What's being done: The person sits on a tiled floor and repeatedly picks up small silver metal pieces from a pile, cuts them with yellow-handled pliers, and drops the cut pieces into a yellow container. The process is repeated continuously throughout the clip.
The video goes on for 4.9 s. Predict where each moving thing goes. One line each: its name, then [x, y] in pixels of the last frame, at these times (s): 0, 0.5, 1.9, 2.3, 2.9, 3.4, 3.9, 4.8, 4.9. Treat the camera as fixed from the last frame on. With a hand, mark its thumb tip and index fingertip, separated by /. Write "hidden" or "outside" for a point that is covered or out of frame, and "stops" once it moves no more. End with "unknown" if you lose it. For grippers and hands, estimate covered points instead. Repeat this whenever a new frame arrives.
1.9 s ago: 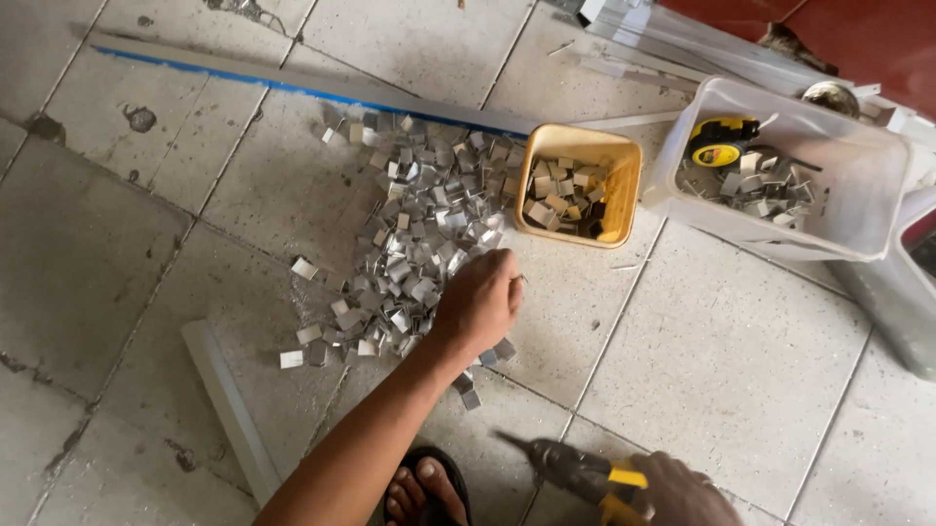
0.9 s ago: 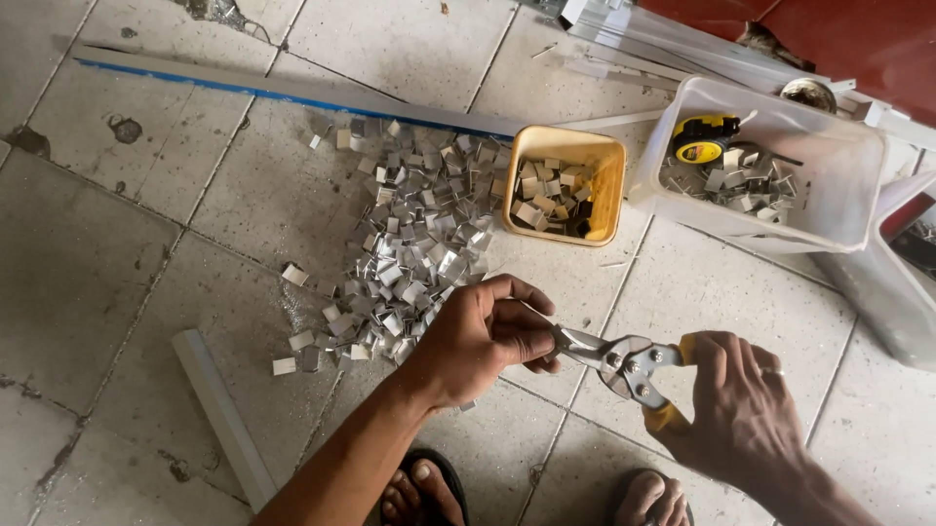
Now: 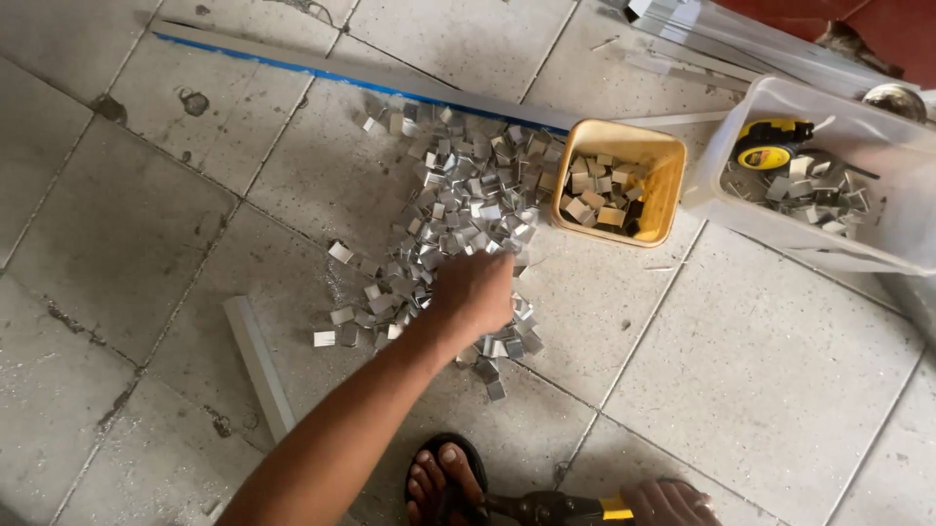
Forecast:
yellow-handled snips: [567, 510] [619, 410] [577, 483] [572, 472] [627, 416] [644, 376] [637, 376] [615, 392] [601, 422]
small silver metal piece: hidden [547, 274] [586, 208] stops
small silver metal piece: hidden hidden hidden hidden [528, 271] [568, 303] [565, 293] [574, 262] [610, 218]
left hand: [485, 294]/[501, 270] [538, 285]/[548, 285] [560, 201]/[554, 213] [520, 300]/[513, 315] [526, 275]/[528, 261] [552, 314]/[565, 288] [563, 310]/[549, 266] [566, 283]/[568, 271] [595, 240]/[608, 226]
right hand: [588, 516]/[622, 491] [641, 486]/[668, 420] [594, 520]/[630, 488] [614, 507]/[628, 469] [623, 488]/[649, 438] [650, 436]/[722, 380] [643, 436]/[683, 403] [633, 445]/[661, 427] [626, 470]/[652, 452]

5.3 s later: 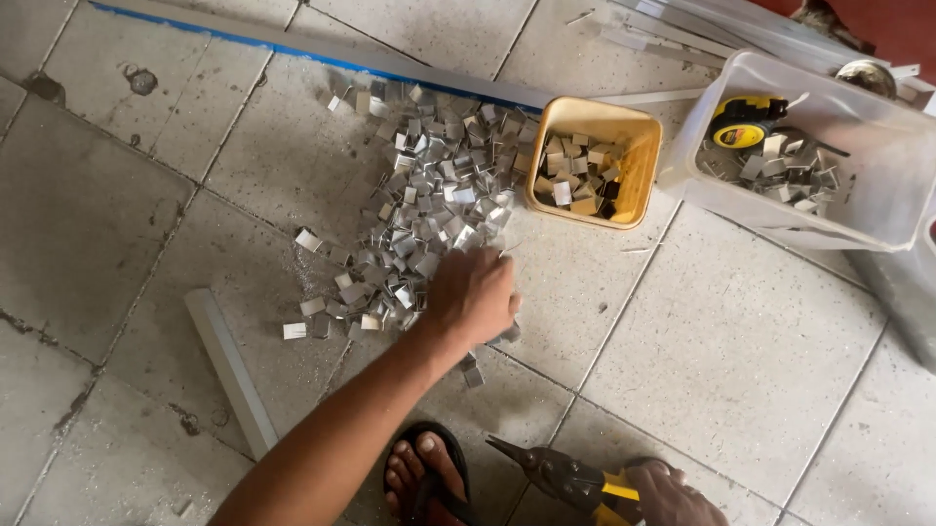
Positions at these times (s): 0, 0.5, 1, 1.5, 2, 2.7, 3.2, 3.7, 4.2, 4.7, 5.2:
yellow-handled snips: [570, 479] [614, 401] [616, 371] [637, 371] [622, 367] [579, 454] [560, 487] [622, 403] [626, 379] [638, 374] [625, 386]
small silver metal piece: hidden [526, 269] [535, 293] [539, 299] [541, 300] hidden hidden hidden hidden hidden hidden
small silver metal piece: hidden hidden hidden hidden hidden hidden hidden [516, 286] [552, 316] [544, 307] [535, 295]
left hand: [512, 291]/[498, 277] [512, 278]/[518, 239] [541, 313]/[533, 296] [547, 310]/[520, 259] [555, 325]/[521, 270] [568, 218]/[570, 181] [480, 299]/[482, 298] [505, 292]/[504, 295] [541, 335]/[539, 333] [535, 321]/[536, 310] [523, 304]/[543, 276]
right hand: [600, 523]/[624, 480] [623, 467]/[648, 417] [611, 434]/[667, 375] [622, 434]/[666, 393] [635, 432]/[679, 366] [587, 516]/[616, 465] [599, 507]/[613, 477] [604, 477]/[640, 422] [627, 442]/[682, 383] [639, 435]/[670, 412] [606, 455]/[667, 396]

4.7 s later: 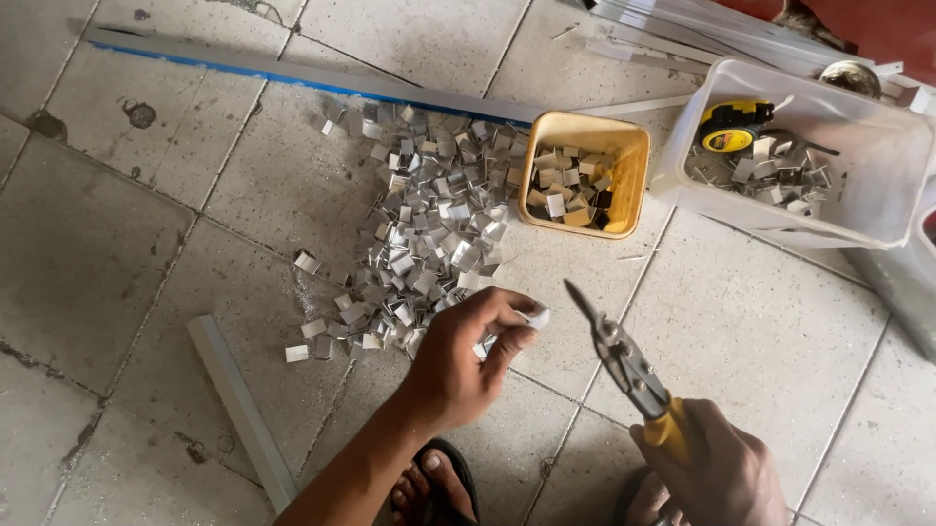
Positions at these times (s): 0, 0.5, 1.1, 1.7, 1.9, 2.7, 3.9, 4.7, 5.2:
yellow-handled snips: [638, 380] [624, 393] [613, 441] [597, 439] [616, 430] [613, 390] [577, 473] [615, 409] [609, 399]
small silver metal piece: hidden hidden hidden hidden [522, 314] [532, 333] hidden hidden hidden
left hand: [528, 334]/[529, 322] [514, 318]/[534, 288] [555, 223]/[549, 190] [497, 332]/[517, 303] [519, 314]/[527, 313] [534, 356]/[531, 349] [498, 329]/[483, 341] [536, 341]/[537, 331] [534, 328]/[531, 328]
right hand: [641, 442]/[671, 416] [608, 463]/[667, 400] [621, 495]/[635, 452] [616, 517]/[645, 448] [617, 510]/[644, 458] [630, 438]/[670, 398] outside/[628, 462] [603, 484]/[652, 413] [628, 454]/[635, 443]

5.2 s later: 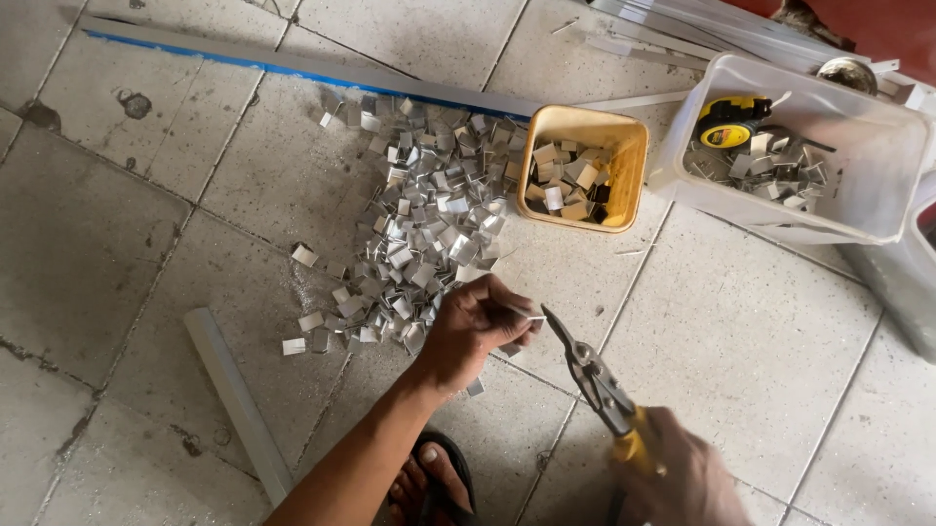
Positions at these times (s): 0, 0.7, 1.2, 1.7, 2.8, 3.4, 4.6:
yellow-handled snips: [603, 392] [611, 408] [607, 407] [551, 504] [606, 381] [614, 383] [620, 395]
small silver metal piece: [529, 314] [550, 370] [551, 312] hidden hidden hidden hidden
small silver metal piece: hidden hidden hidden hidden [550, 314] [531, 310] hidden
left hand: [528, 320]/[525, 320] [530, 339]/[523, 368] [533, 303]/[535, 315] [494, 263]/[503, 272] [547, 325]/[539, 315] [533, 325]/[524, 333] [526, 254]/[529, 277]
right hand: [621, 446]/[628, 435] [612, 483]/[637, 395] [620, 465]/[622, 442] outside/[599, 488] [594, 455]/[650, 390] [651, 426]/[665, 412] [621, 466]/[651, 412]

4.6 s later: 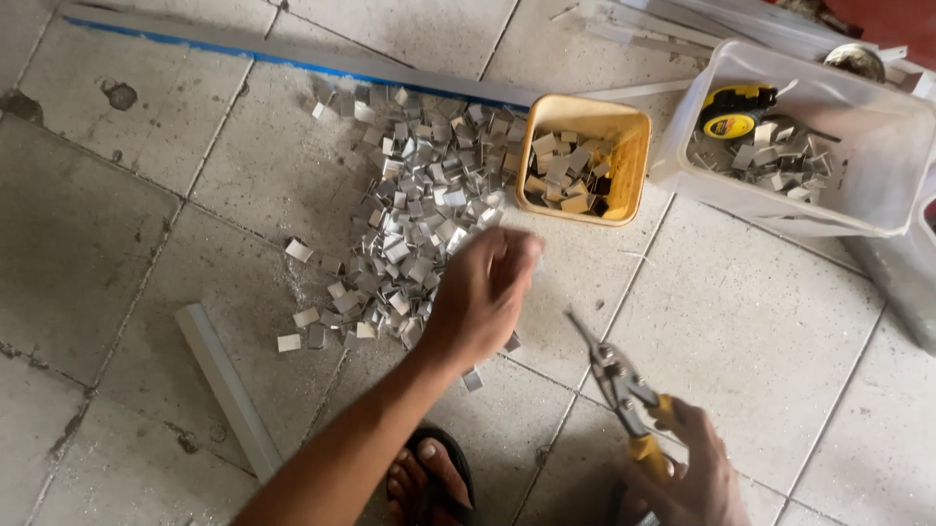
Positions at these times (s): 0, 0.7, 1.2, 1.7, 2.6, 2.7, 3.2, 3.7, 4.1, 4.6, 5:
yellow-handled snips: [624, 390] [581, 461] [587, 441] [630, 397] [626, 388] [624, 387] [627, 375] [617, 373] [625, 365] [575, 486] [571, 481]
small silver metal piece: hidden hidden [513, 313] [526, 318] [537, 333] [538, 335] [537, 332] [541, 314] [528, 315] hidden hidden
left hand: [532, 248]/[534, 273] [508, 329]/[509, 330] [491, 302]/[498, 314] [526, 335]/[512, 313] [528, 338]/[536, 308] [530, 337]/[537, 308] [531, 332]/[537, 324] [539, 330]/[520, 279] [532, 332]/[516, 282] [549, 189]/[556, 187] [530, 316]/[535, 301]
right hand: [626, 463]/[656, 408] [605, 524]/[628, 441] [616, 513]/[639, 436] [625, 470]/[669, 412] [637, 443]/[691, 383] [638, 438]/[691, 381] [652, 402]/[681, 394] [621, 436]/[677, 381] [651, 397]/[682, 394] [594, 510]/[627, 480] [629, 513]/[621, 461]

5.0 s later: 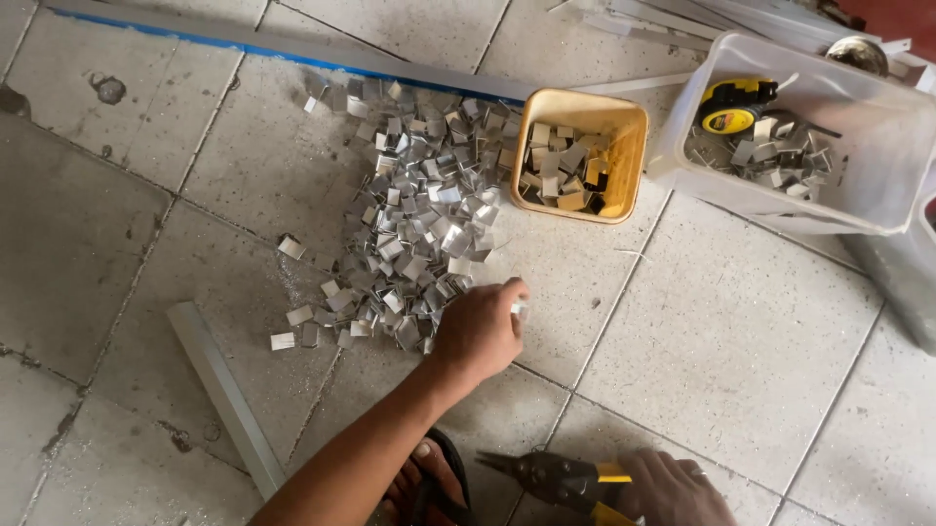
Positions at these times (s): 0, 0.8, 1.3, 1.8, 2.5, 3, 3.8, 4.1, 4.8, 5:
yellow-handled snips: [565, 481] [616, 375] [623, 375] [632, 381] [633, 375] [633, 375] [562, 489] [589, 441] [610, 396] [618, 398]
small silver metal piece: [518, 307] [545, 314] [533, 315] [520, 303] [532, 313] [536, 313] hidden hidden hidden hidden
small silver metal piece: hidden hidden hidden hidden hidden hidden hidden [487, 276] [535, 347] [548, 358]
left hand: [520, 316]/[525, 301] [537, 330]/[542, 329] [529, 329]/[530, 314] [520, 310]/[529, 309] [526, 323]/[535, 322] [526, 327]/[533, 330] [463, 288]/[462, 285] [480, 271]/[482, 269] [533, 355]/[509, 376] [535, 367]/[514, 395]
right hand: [622, 512]/[615, 460] [620, 436]/[684, 384] [632, 427]/[690, 382] [626, 442]/[682, 398] [638, 426]/[714, 377] [654, 407]/[682, 398] [630, 481]/[614, 457] [604, 492]/[628, 441] [619, 467]/[666, 390] [627, 452]/[671, 385]

